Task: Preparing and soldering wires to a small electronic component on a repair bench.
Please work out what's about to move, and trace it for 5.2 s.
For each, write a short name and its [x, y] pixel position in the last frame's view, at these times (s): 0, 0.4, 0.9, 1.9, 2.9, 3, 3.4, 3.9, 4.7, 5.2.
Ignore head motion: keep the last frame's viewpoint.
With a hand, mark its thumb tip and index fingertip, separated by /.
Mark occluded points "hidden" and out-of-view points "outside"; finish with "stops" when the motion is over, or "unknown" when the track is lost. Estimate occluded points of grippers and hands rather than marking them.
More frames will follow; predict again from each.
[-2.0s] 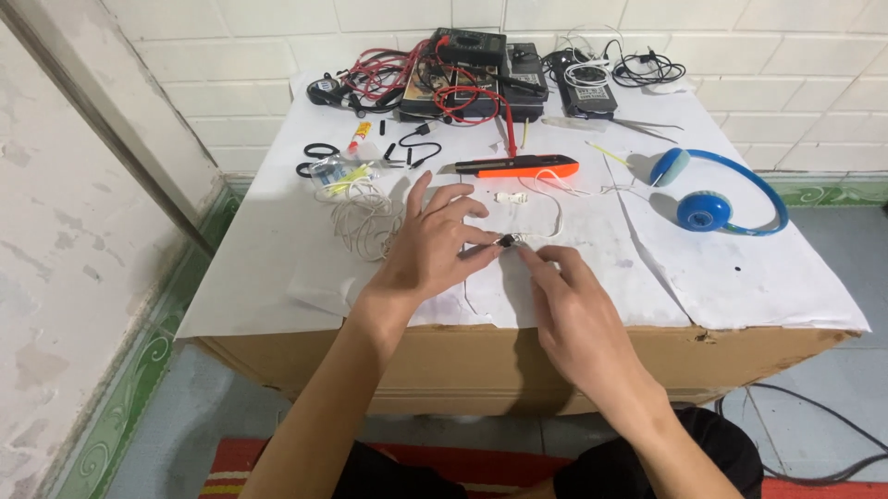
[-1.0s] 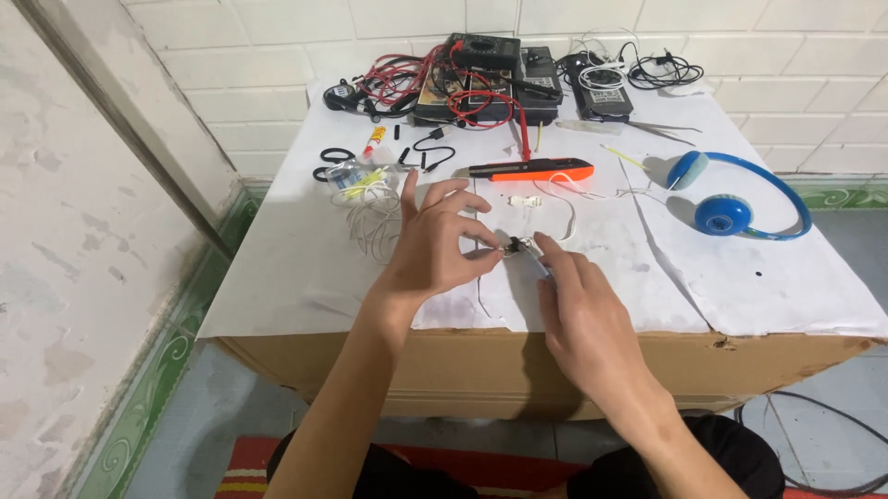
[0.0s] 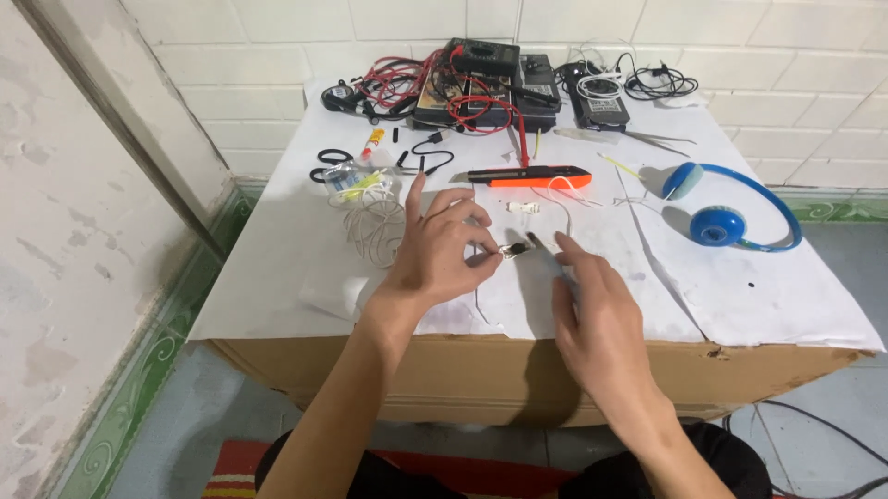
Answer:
light blue handled brush: [558, 268] [550, 286] [688, 279] [651, 230] [619, 228] [628, 217] [607, 232] [638, 231] [578, 248] [657, 295]
small white plastic casing cover: [523, 207] [523, 207] [523, 207] [590, 180] [592, 177] [589, 172] [585, 171] [567, 185] [519, 205] [622, 227]
white earphone cable with inline module: [515, 249] [517, 246] [529, 246] [588, 251] stops
left hand: [496, 256]/[492, 255] [501, 252]/[498, 255] [508, 257]/[498, 259] [590, 176]/[596, 176] [576, 179]/[583, 177] [569, 171]/[576, 169] [557, 175]/[562, 192] [548, 206]/[533, 187] [492, 215]/[488, 263] [588, 231]/[563, 286]
right hand: [563, 286]/[557, 255] [544, 298]/[544, 250] [694, 294]/[696, 269] [646, 258]/[656, 215] [609, 250]/[617, 215] [624, 240]/[640, 199] [607, 254]/[617, 218] [638, 249]/[658, 211] [574, 264]/[585, 230] [650, 306]/[668, 271]

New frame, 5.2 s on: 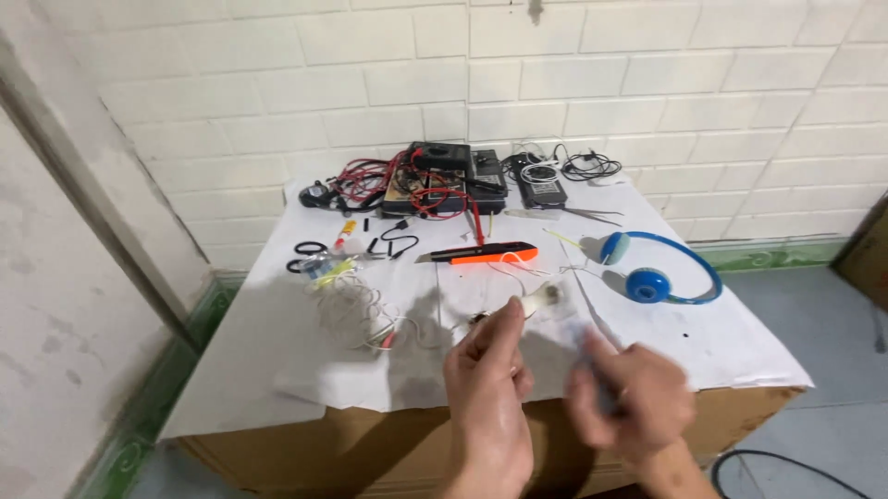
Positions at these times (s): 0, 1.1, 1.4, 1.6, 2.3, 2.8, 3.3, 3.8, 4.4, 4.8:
light blue handled brush: [586, 353] [712, 321] [690, 317] [654, 319] [520, 237] [511, 250] [490, 270] [503, 268] [505, 270] [497, 274]
small white plastic casing cover: [540, 298] [581, 335] [557, 341] [530, 299] [484, 254] [462, 232] [466, 227] [471, 230] stops
left hand: [516, 303]/[501, 352] [555, 354]/[562, 339] [553, 352]/[537, 321] [538, 312]/[540, 291] [427, 215]/[445, 216] [451, 221]/[475, 225] [457, 221]/[481, 216] [464, 225]/[482, 218] [471, 223]/[489, 222] [468, 225]/[480, 217]
right hand: [582, 364]/[589, 331] [660, 340]/[649, 329] [598, 339]/[645, 358] [555, 313]/[607, 349] [523, 241]/[514, 252] [512, 262]/[509, 233] [488, 282]/[487, 259] [499, 271]/[501, 254] [502, 278]/[504, 258] [493, 280]/[497, 260]

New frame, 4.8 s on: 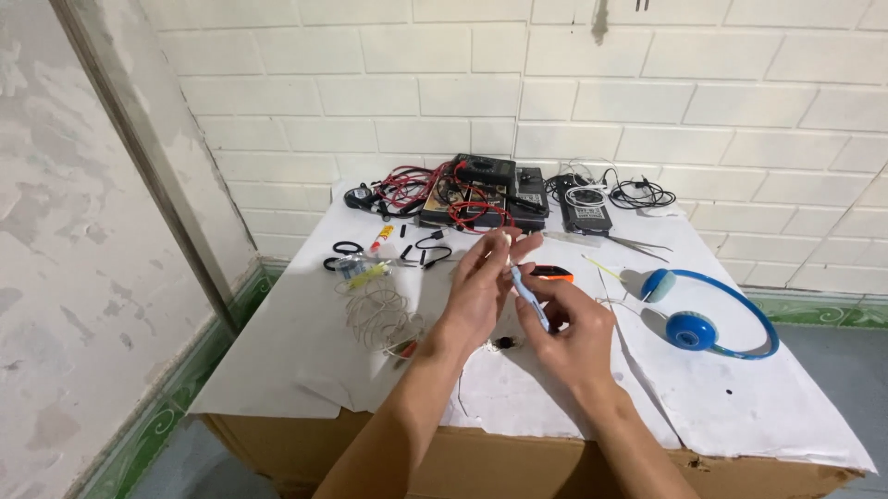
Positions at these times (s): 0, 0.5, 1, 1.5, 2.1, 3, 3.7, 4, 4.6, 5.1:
light blue handled brush: [526, 292] [542, 281] [524, 271] [616, 249] [613, 258] stops
small white plastic casing cover: [506, 244] [499, 245] [506, 250] [451, 217] [595, 421] [558, 358] [499, 336] [500, 337] stops
left hand: [502, 239]/[516, 232] [483, 234]/[521, 229] [489, 238]/[525, 229] [432, 208]/[475, 203] [583, 392]/[598, 352] [486, 360]/[480, 332] [471, 338]/[473, 338] [478, 337]/[475, 341] [497, 346]/[491, 333] [496, 350]/[490, 338]
right hand: [521, 299]/[527, 279] [547, 286]/[544, 270] [531, 284]/[531, 269] [632, 250]/[633, 233] [591, 448]/[589, 407] [567, 380]/[564, 350] [503, 345]/[500, 330] [505, 346]/[502, 331] [512, 346]/[510, 330] [511, 348]/[511, 336]

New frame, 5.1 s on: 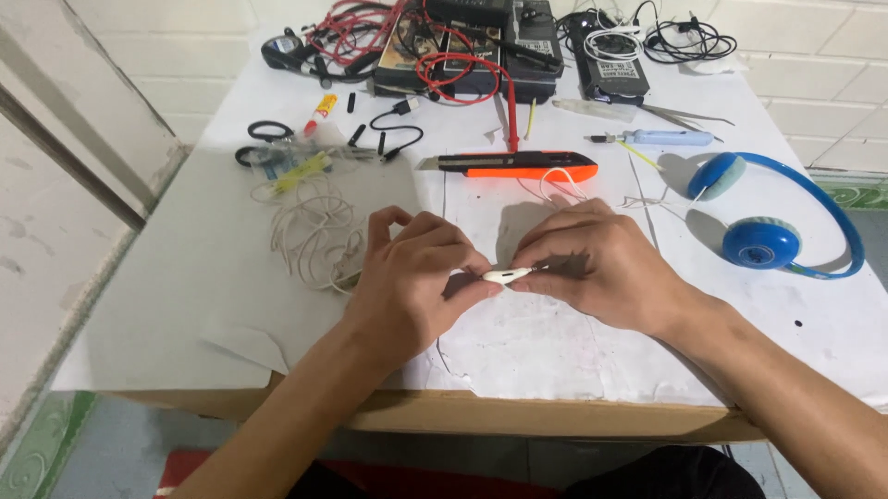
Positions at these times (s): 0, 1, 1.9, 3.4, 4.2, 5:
small white plastic casing cover: [506, 274] [520, 283] [553, 206] [528, 94] [527, 117] [540, 122]
white earphone cable with inline module: [504, 277] [517, 283] [549, 205] [523, 101] [523, 120] [535, 125]
thin yellow stick: [640, 155] hidden hidden [537, 134] [560, 130] [558, 119]
left hand: [492, 287]/[483, 273] [500, 291]/[505, 273] [535, 194]/[553, 176] [505, 115]/[511, 86] [505, 136]/[511, 101] [501, 146]/[520, 72]
right hand: [515, 286]/[514, 268] [549, 307]/[541, 287] [675, 134]/[654, 117] [533, 170]/[531, 158] [572, 156]/[565, 137] [565, 163]/[556, 139]

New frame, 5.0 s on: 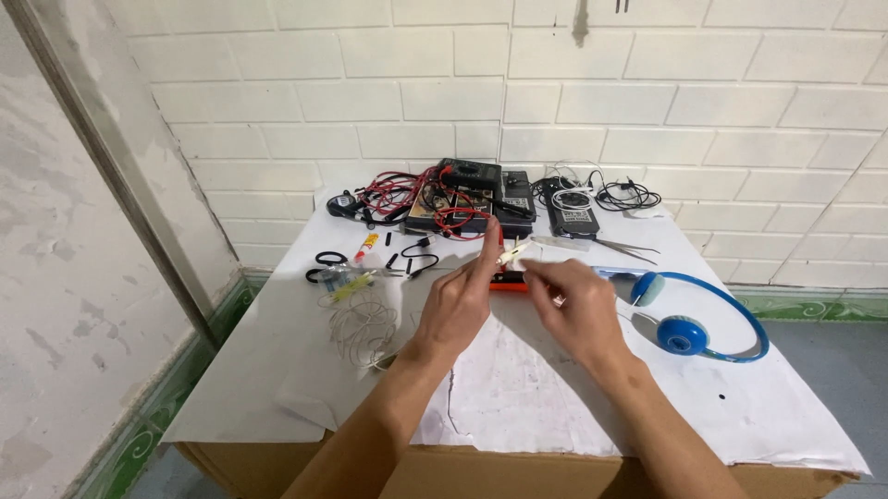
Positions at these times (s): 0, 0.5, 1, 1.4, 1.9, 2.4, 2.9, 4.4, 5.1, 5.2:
light blue handled brush: [610, 270] [610, 270] [610, 270] [610, 270] [610, 270] [610, 270] [610, 270] hidden [567, 331] [569, 339]
small white plastic casing cover: [511, 255] [509, 252] [511, 253] [497, 249] [508, 266] [498, 252] [524, 333] [553, 364] stops
white earphone cable with inline module: [509, 256] [507, 254] [510, 254] [496, 250] [507, 266] [497, 253] [523, 332] [508, 341] [559, 351] [562, 362]
thin yellow stick: [519, 254] [517, 258] [520, 258] [499, 261] [512, 273] [508, 281] [628, 284] hidden [597, 249] [597, 249]
left hand: [488, 269]/[495, 229] [486, 268]/[487, 226] [491, 264]/[491, 222] [480, 255]/[487, 238] [494, 258]/[494, 256] [484, 248]/[488, 261] [512, 335]/[518, 326] [401, 344]/[416, 324] [351, 332]/[355, 323] [347, 326]/[365, 318]
right hand: [527, 279]/[520, 265] [534, 278]/[524, 268] [535, 274]/[527, 262] [521, 284]/[513, 270] [517, 287]/[518, 279] [517, 292]/[516, 291] [635, 303]/[633, 292] [601, 244]/[601, 238] [575, 356]/[590, 348] [584, 364]/[601, 357]

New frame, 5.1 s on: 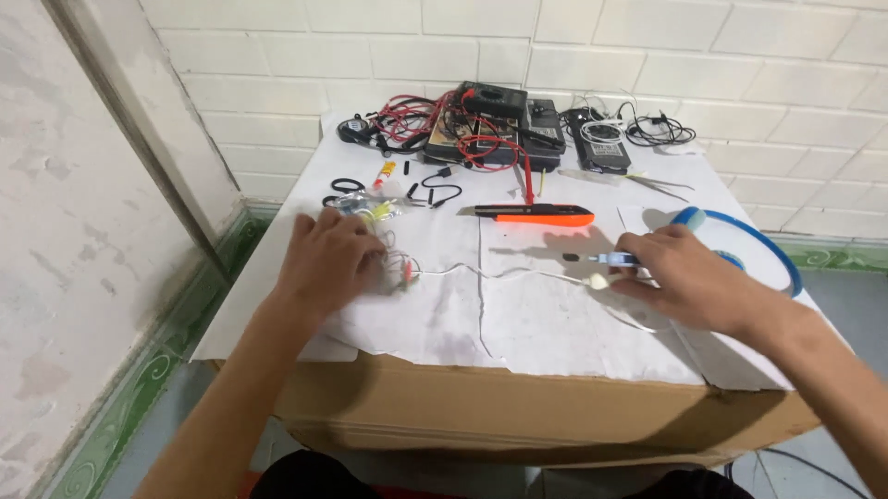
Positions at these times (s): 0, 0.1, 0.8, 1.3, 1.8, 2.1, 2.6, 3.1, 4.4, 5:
light blue handled brush: [613, 259] [613, 268] [614, 330] [594, 344] [583, 339] [586, 334] [582, 343] [577, 331] [570, 305] [558, 290]
small white plastic casing cover: [598, 281] [598, 281] [598, 281] [598, 281] [601, 288] [597, 286] [602, 285] [617, 280] [594, 169] [595, 184]
white earphone cable with inline module: [594, 281] [599, 292] [602, 292] [591, 297] [596, 294] [589, 293] [598, 296] [616, 291] [589, 174] [593, 188]
left hand: [376, 258]/[379, 250] [373, 252]/[391, 245] [586, 283]/[585, 279] [559, 273]/[565, 276] [603, 300]/[605, 272] [609, 294]/[605, 284] [616, 296]/[574, 280] [609, 301]/[589, 288] [591, 169]/[594, 188] [595, 177]/[605, 199]
right hand: [611, 287]/[627, 279] [620, 295]/[637, 288] [612, 343]/[594, 309] [586, 359]/[588, 309] [576, 351]/[579, 308] [580, 346]/[583, 300] [575, 354]/[576, 316] [570, 356]/[574, 315] [576, 316]/[561, 283] [551, 304]/[549, 277]

